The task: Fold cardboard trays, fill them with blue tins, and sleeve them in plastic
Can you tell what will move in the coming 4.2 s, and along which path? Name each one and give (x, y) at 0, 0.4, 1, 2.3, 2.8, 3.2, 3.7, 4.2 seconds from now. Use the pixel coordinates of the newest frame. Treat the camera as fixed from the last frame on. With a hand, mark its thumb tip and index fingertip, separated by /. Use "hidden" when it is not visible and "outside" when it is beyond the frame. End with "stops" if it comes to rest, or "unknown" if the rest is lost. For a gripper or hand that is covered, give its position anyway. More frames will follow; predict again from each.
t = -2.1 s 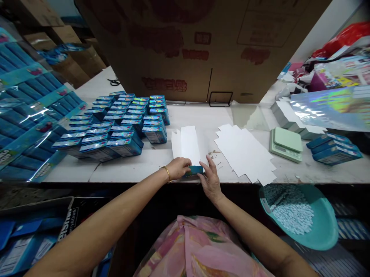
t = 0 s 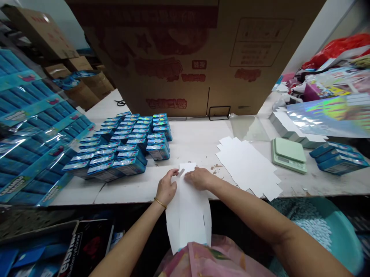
white and blue cardboard tray: (189, 209) (191, 211) (191, 211) (192, 180) (192, 171) (194, 172) (193, 178) (195, 181)
left hand: (174, 183)/(177, 169) (181, 176)/(184, 177) (181, 173)/(178, 170) (187, 192)/(184, 177) (184, 186)/(189, 177) (189, 186)/(185, 187) (186, 170)/(188, 166) (184, 170)/(187, 171)
right hand: (196, 183)/(185, 183) (199, 176)/(194, 178) (197, 175)/(195, 162) unknown

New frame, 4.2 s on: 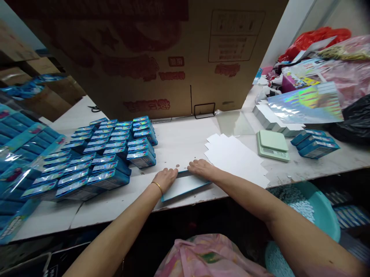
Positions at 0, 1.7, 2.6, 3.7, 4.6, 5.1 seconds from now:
bunch of three blue tins: (141, 153) (139, 157) (178, 155) stops
bunch of three blue tins: (143, 132) (143, 132) (143, 132) (143, 140) (134, 191) (180, 185)
right hand: (192, 168)/(190, 169) (150, 149)/(150, 141) (162, 145)/(166, 126) (140, 132)/(139, 131) (150, 177)/(146, 171) unknown

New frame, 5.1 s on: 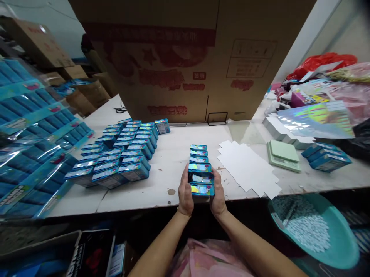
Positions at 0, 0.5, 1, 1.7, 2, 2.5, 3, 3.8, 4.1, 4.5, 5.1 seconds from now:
left hand: (188, 185)/(188, 167) (192, 182)/(187, 167) (196, 193)/(194, 182) (189, 196)/(194, 190) (188, 196)/(192, 194) (192, 193)/(194, 187) (191, 196)/(194, 188) (194, 161)/(185, 156) (206, 165)/(196, 152) (204, 165)/(196, 151) (202, 167)/(196, 152)

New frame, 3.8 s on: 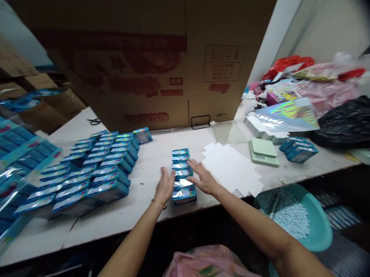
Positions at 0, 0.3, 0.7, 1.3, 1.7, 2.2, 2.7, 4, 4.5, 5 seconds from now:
white and blue cardboard tray: (184, 188) (187, 185) (187, 184) (185, 184) (184, 185) (183, 187) (183, 187) (183, 187) (183, 187) (177, 209)
bunch of three blue tins: (181, 159) (181, 159) (181, 159) (181, 159) (181, 159) (181, 159) (181, 159) (181, 159) (181, 159) (175, 185)
bunch of three blue tins: (184, 185) (184, 185) (184, 185) (184, 185) (184, 185) (184, 185) (184, 185) (184, 185) (184, 185) (178, 213)
clear plastic sleeve: hidden hidden (229, 131) (228, 131) (228, 132) (224, 130) (177, 154) (176, 138) (180, 144) (173, 155)
left hand: (176, 171)/(167, 165) (188, 173)/(178, 160) (187, 173)/(178, 159) (185, 176)/(177, 160) (186, 175)/(177, 160) (186, 175)/(179, 159) (173, 166)/(176, 157) (165, 146)/(164, 146) (170, 159)/(169, 157) (161, 176)/(162, 175)
right hand: (188, 179)/(186, 163) (222, 179)/(222, 165) (226, 144)/(226, 142) (222, 141)/(224, 140) (222, 141)/(224, 140) (220, 130)/(220, 134) (177, 166)/(180, 163) (188, 141)/(190, 141) (189, 154)/(188, 155) (186, 168)/(184, 169)

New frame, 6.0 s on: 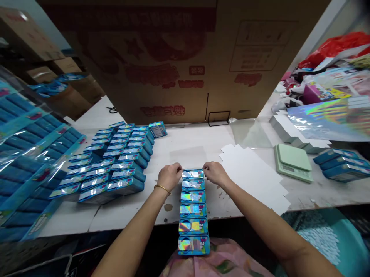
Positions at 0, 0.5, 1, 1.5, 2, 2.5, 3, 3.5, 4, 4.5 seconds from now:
white and blue cardboard tray: (193, 217) (193, 220) (193, 216) (192, 217) (190, 220) (190, 226) (191, 223) (189, 220) (167, 200) (169, 200)
bunch of three blue tins: (193, 185) (190, 187) (191, 184) (192, 185) (190, 187) (190, 192) (191, 191) (186, 189) (177, 177) (172, 181)
bunch of three blue tins: (193, 227) (191, 229) (193, 224) (192, 225) (192, 229) (192, 236) (193, 234) (191, 230) (149, 204) (146, 209)
clear plastic sleeve: (189, 160) (192, 160) (191, 162) (191, 164) (190, 168) (190, 174) (189, 181) (188, 211) (164, 191) (164, 193)
left hand: (181, 170)/(182, 171) (180, 171)/(180, 176) (179, 182)/(180, 185) (179, 186)/(180, 189) (177, 193)/(178, 195) (179, 204)/(178, 202) (178, 206)/(178, 210) (175, 256)/(175, 262) (131, 210)/(132, 208) (137, 227)/(140, 220)
right hand: (207, 169)/(203, 172) (205, 173)/(200, 172) (204, 186)/(199, 183) (206, 183)/(206, 188) (206, 191)/(207, 194) (206, 198)/(207, 202) (207, 202)/(205, 203) (210, 247)/(214, 249) (150, 240)/(151, 244) (186, 165)/(188, 165)

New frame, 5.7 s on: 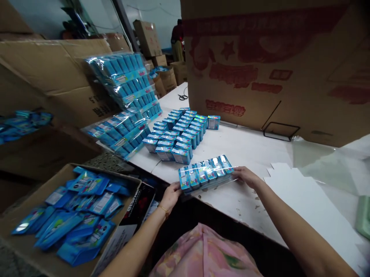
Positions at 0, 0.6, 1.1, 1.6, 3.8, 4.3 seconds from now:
white and blue cardboard tray: (207, 181) (207, 181) (206, 180) (207, 181) (102, 121) hidden
bunch of three blue tins: (219, 167) (220, 167) (219, 167) (218, 167) (110, 104) hidden
bunch of three blue tins: (193, 178) (193, 177) (193, 176) (193, 178) (83, 116) hidden
clear plastic sleeve: (206, 173) (207, 173) (206, 173) (206, 173) (97, 112) hidden
left hand: (184, 188)/(188, 186) (183, 190)/(188, 188) (186, 189)/(187, 188) (178, 175)/(180, 180) unknown
right hand: (231, 173)/(229, 173) (231, 174)/(232, 175) (230, 169)/(232, 172) (230, 160)/(233, 164) (102, 129)/(115, 119) (251, 211)/(256, 197)

